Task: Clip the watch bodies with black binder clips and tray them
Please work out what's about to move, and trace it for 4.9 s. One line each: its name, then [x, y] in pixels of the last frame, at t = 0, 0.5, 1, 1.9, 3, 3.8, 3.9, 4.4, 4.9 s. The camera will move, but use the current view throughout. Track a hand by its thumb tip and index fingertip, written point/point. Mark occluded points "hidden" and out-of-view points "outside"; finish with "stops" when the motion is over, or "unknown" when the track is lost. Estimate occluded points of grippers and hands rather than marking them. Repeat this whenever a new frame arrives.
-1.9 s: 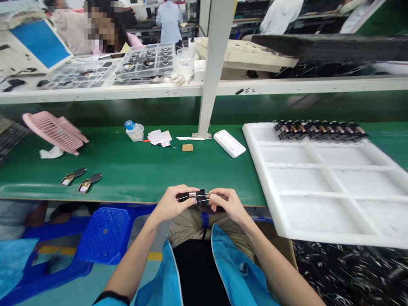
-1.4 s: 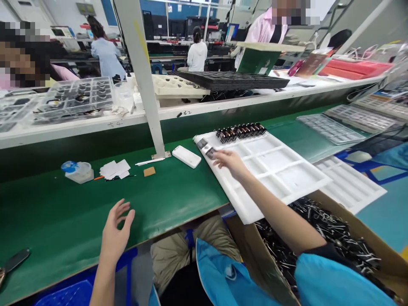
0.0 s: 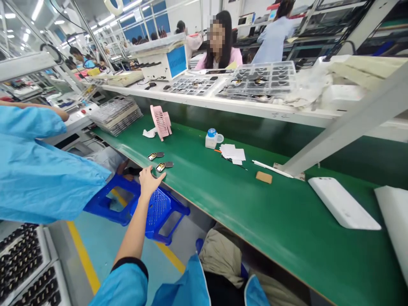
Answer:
rose-gold watch body: [163, 167] [196, 178] [251, 212] [268, 234] [282, 253] [284, 250] [283, 251] [292, 261] [291, 262]
left hand: [163, 172]/[153, 165] [193, 182]/[190, 176] [247, 215]/[243, 203] [259, 221]/[265, 228] [275, 255]/[262, 247] [271, 255]/[267, 249] [270, 255]/[268, 251] [277, 268]/[266, 255] [280, 271]/[262, 254]

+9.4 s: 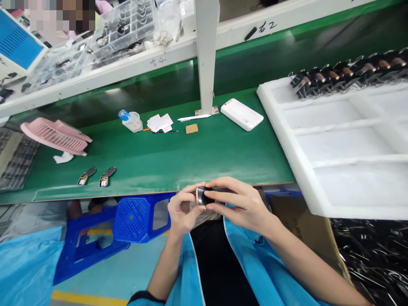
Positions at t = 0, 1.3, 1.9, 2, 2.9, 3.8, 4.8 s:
rose-gold watch body: [203, 196] [212, 196] [220, 189] [220, 188] [251, 173] [230, 162] [197, 164]
black binder clip: hidden hidden hidden hidden hidden outside [213, 167]
left hand: [206, 206]/[199, 203] [212, 206]/[206, 196] [218, 190]/[219, 186] [220, 189]/[220, 186] [257, 172]/[248, 166] [235, 165]/[230, 160] [198, 169]/[196, 164]
right hand: [210, 203]/[206, 197] [213, 198]/[214, 204] [224, 192]/[223, 191] [226, 191]/[226, 193] outside outside [220, 165]/[218, 168]

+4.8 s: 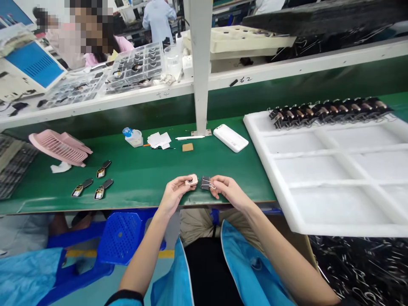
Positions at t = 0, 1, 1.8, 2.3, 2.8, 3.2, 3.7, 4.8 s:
rose-gold watch body: [192, 180] [197, 181] [195, 170] [198, 175] [194, 180] [194, 182] [196, 184] [287, 142]
black binder clip: [206, 184] [206, 182] [191, 177] [190, 179] [184, 179] [184, 181] [186, 182] [284, 134]
black binder clip: hidden hidden hidden outside [211, 175] [208, 181] [205, 185] [291, 152]
left hand: [193, 185]/[191, 179] [197, 182]/[193, 174] [202, 173]/[194, 164] [201, 177]/[197, 171] [197, 179]/[197, 174] [196, 181]/[197, 175] [197, 184]/[199, 179] [186, 170]/[180, 159]
right hand: [211, 182]/[210, 184] [208, 185]/[203, 181] [334, 224]/[340, 228] outside [216, 173]/[214, 175] [212, 180]/[212, 182] [209, 183]/[206, 185] [280, 145]/[279, 148]

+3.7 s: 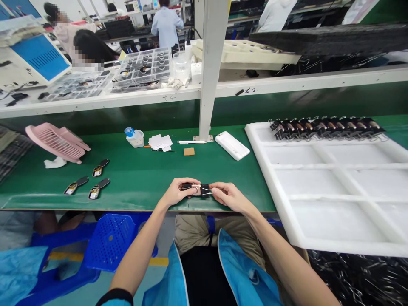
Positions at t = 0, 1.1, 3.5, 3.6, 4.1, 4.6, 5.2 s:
rose-gold watch body: [196, 190] [286, 154] [269, 132] stops
black binder clip: [186, 187] [284, 146] [266, 127] stops
black binder clip: [205, 191] [289, 164] [271, 137] stops
rose-gold watch body: [73, 187] hidden [63, 230] [90, 232] [177, 208] [187, 209] [186, 206]
left hand: [198, 190]/[200, 184] [187, 174]/[181, 162] [79, 222]/[70, 222] [102, 228]/[93, 225] [183, 212]/[175, 200] [177, 203]/[182, 200] [171, 201]/[183, 198]
right hand: [210, 189]/[206, 191] [283, 156]/[281, 159] [211, 210]/[214, 211] [199, 212]/[203, 214] [190, 196]/[190, 206] [190, 190]/[195, 194] [183, 184]/[189, 190]

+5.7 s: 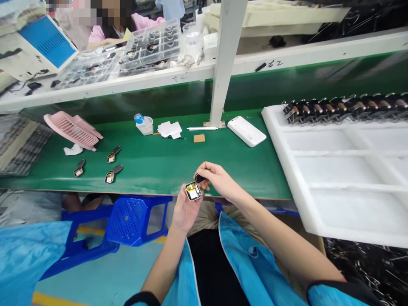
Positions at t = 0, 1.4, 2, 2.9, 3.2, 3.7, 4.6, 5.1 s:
rose-gold watch body: [194, 191] [204, 203] [205, 204] stops
left hand: [182, 188]/[190, 186] [203, 212]/[198, 208] [206, 215]/[199, 209] [210, 216]/[203, 210] stops
right hand: [194, 170]/[199, 175] [214, 211]/[207, 199] [216, 213]/[209, 202] [214, 212]/[214, 201] [214, 212]/[213, 202] [214, 211]/[215, 201] [213, 215]/[213, 203] [212, 214]/[212, 202]

